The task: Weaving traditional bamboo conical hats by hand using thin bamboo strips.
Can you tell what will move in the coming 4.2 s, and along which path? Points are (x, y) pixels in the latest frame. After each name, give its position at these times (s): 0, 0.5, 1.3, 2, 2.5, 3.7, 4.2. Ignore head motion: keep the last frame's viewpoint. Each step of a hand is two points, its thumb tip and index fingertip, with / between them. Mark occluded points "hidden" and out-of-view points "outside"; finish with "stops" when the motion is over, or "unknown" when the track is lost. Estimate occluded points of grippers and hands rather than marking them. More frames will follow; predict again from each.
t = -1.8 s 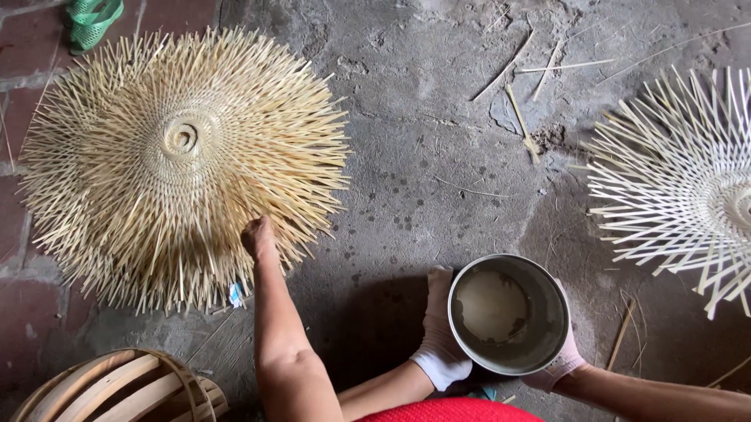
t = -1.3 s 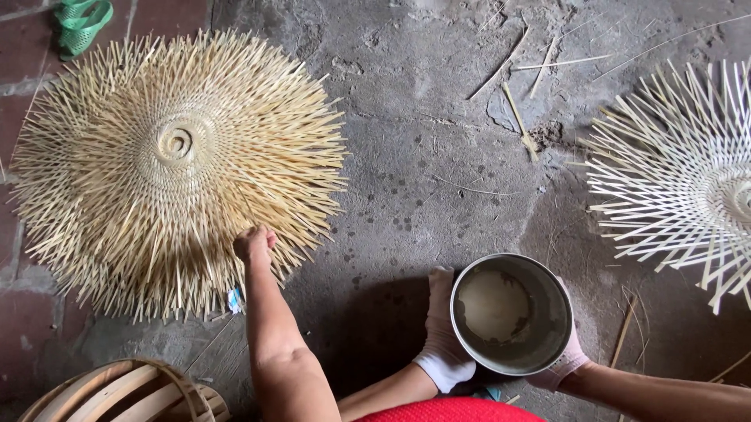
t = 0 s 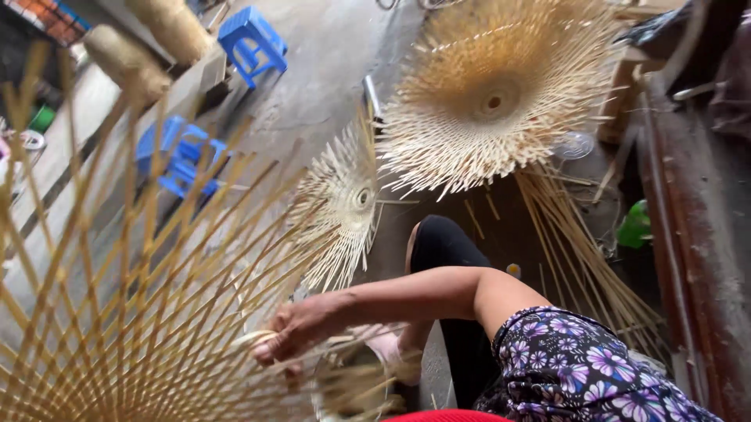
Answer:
woven bamboo hat disc: (135, 352) (261, 400) (308, 378) (313, 378) (325, 386) (336, 379) (341, 385)
right hand: (260, 355)/(282, 367) (335, 361)/(340, 364) (364, 320)/(374, 313) (344, 401)/(287, 380) (362, 397)/(304, 369) (357, 376)/(319, 369) (363, 377)/(332, 371)

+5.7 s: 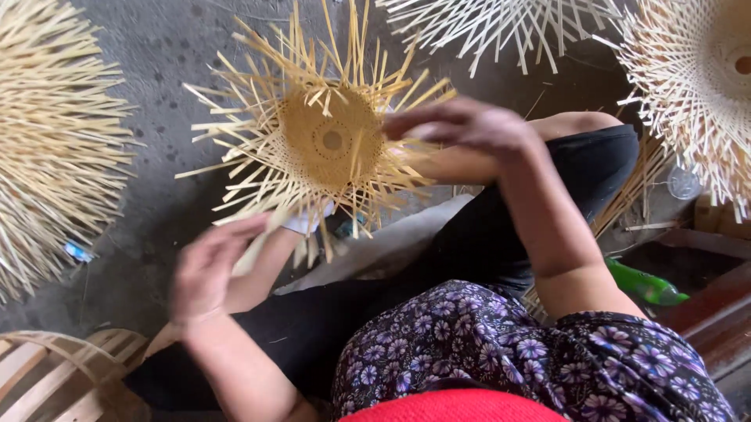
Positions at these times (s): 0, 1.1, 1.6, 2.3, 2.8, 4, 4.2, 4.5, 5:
woven bamboo hat disc: (329, 141) (90, 220) (60, 282) (70, 293) stops
round metal pot: hidden (181, 190) (156, 250) (218, 328) stops
woven bamboo hat disc: (505, 18) (505, 18) (514, 1) (492, 120) (525, 336) (562, 350) (593, 366) (621, 379) (610, 387)
left hand: (244, 240)/(258, 224) (107, 260)/(104, 252) (117, 286)/(130, 312) (376, 275)/(347, 246) (386, 246)/(333, 203) (378, 235)/(363, 212) (391, 239)/(387, 226) (412, 244)/(406, 235) (392, 223)/(383, 213)
right hand: (424, 141)/(390, 126) (459, 130)/(466, 108) (477, 76)/(501, 37) outside (491, 96)/(480, 49) (405, 211)/(404, 188) (405, 212)/(414, 193) (406, 208)/(410, 191) (420, 221)/(424, 210)

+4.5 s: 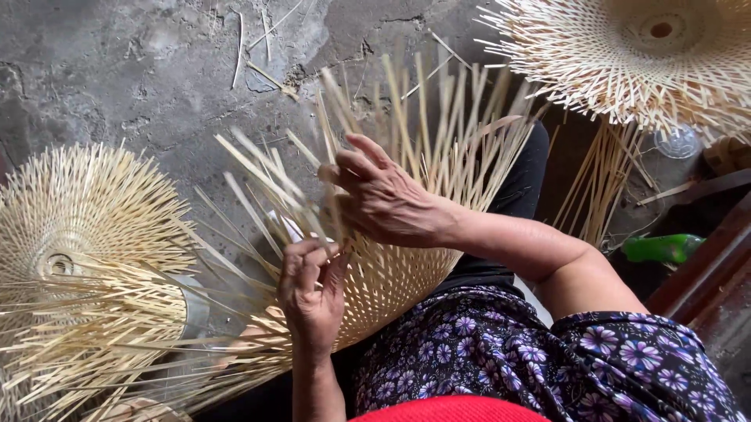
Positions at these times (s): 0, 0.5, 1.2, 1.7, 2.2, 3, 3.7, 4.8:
woven bamboo hat disc: (373, 264) (369, 265) (368, 266) (360, 262) (358, 261) (372, 258) stops
left hand: (346, 253)/(339, 247) (336, 244)/(326, 237) (316, 269)/(293, 250) (313, 268)/(293, 256) (316, 262)/(310, 249) (335, 272)/(329, 266) (332, 271)/(322, 268) (340, 264)/(325, 267)
right hand: (336, 228)/(336, 214) (339, 231)/(337, 222) (327, 226)/(330, 219) (323, 220)/(321, 214) (322, 221)/(314, 210) (329, 240)/(313, 221) (322, 226)/(317, 208) (319, 228)/(325, 214)

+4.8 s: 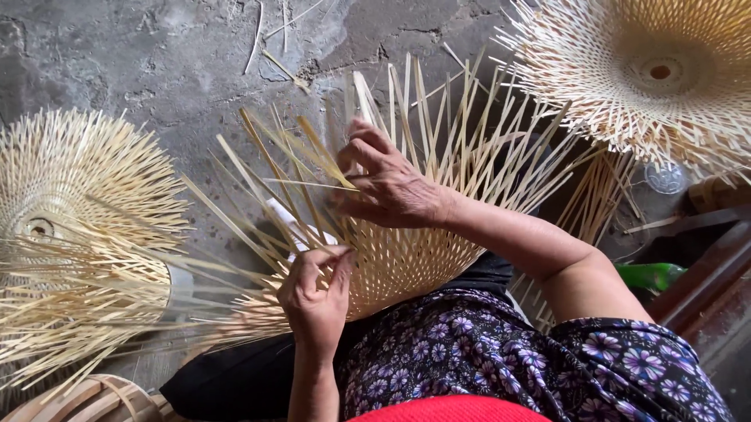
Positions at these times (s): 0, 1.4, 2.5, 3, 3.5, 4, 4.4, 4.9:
woven bamboo hat disc: (385, 252) (385, 252) (386, 255) (386, 254) (387, 253) (389, 250) (387, 254) (374, 240)
left hand: (350, 253)/(336, 255) (344, 261)/(326, 267) (340, 247)/(332, 248) (349, 247)/(341, 241) (344, 247)/(342, 245) (347, 251)/(335, 249) (345, 250)/(342, 244) (331, 395)/(312, 374)
right hand: (336, 214)/(342, 201) (338, 230)/(342, 213) (331, 209)/(332, 188) (337, 203)/(341, 185) (348, 216)/(348, 206) (339, 215)/(324, 176) (352, 224)/(352, 207) (326, 202)/(310, 160)

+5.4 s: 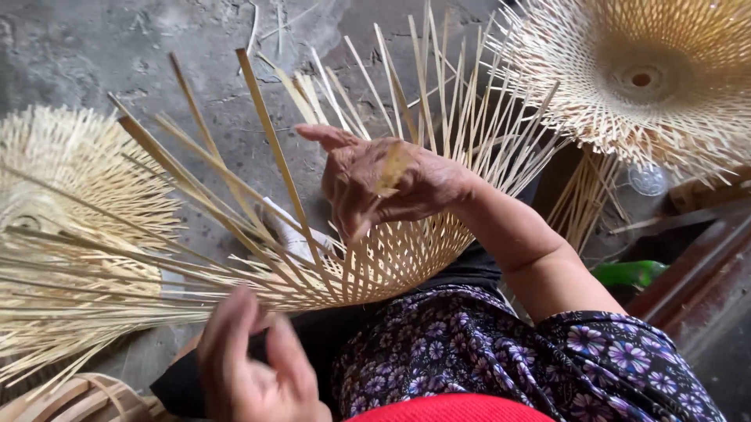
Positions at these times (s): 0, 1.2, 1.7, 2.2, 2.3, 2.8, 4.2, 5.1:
woven bamboo hat disc: (370, 246) (381, 237) (391, 232) (395, 233) (383, 247) (367, 249) (347, 259) (356, 262)
left hand: (295, 357)/(256, 336) (324, 249)/(309, 238) (283, 231)/(267, 225) (282, 188)/(276, 192) (283, 183)/(275, 185) (314, 256)/(308, 252) (291, 250)/(277, 243) (311, 256)/(302, 254)
right hand: (358, 235)/(357, 238) (318, 192)/(294, 175) (292, 236)/(274, 224) (276, 239)/(251, 210) (273, 240)/(251, 218) (316, 226)/(315, 210) (327, 190)/(335, 182) (323, 222)/(321, 206)

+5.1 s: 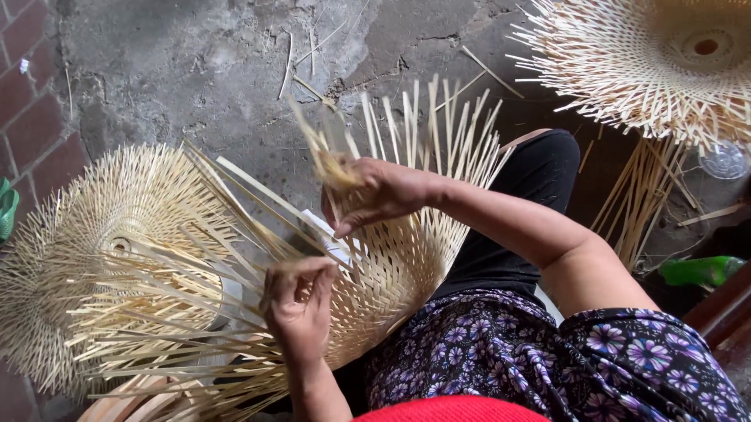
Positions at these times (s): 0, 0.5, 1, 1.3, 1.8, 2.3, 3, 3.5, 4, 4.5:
woven bamboo hat disc: (373, 272) (373, 278) (370, 273) (375, 266) (376, 273) (370, 271) (363, 273) (356, 268) (370, 265) (402, 257)
left hand: (334, 268)/(325, 267) (340, 267)/(329, 260) (343, 262)/(332, 260) (346, 260)/(337, 257) (331, 261)/(316, 247) (326, 255)/(317, 252) (325, 253)/(310, 246) (297, 333)/(290, 325) (296, 288)/(273, 263) (382, 192)/(361, 169)
right hand: (338, 238)/(337, 223) (348, 257)/(350, 239) (328, 232)/(322, 209) (337, 231)/(337, 215) (341, 238)/(323, 239) (333, 221)/(324, 226) (322, 236)/(313, 238) (337, 217)/(321, 208) (335, 239)/(314, 226) (309, 275)/(285, 261)

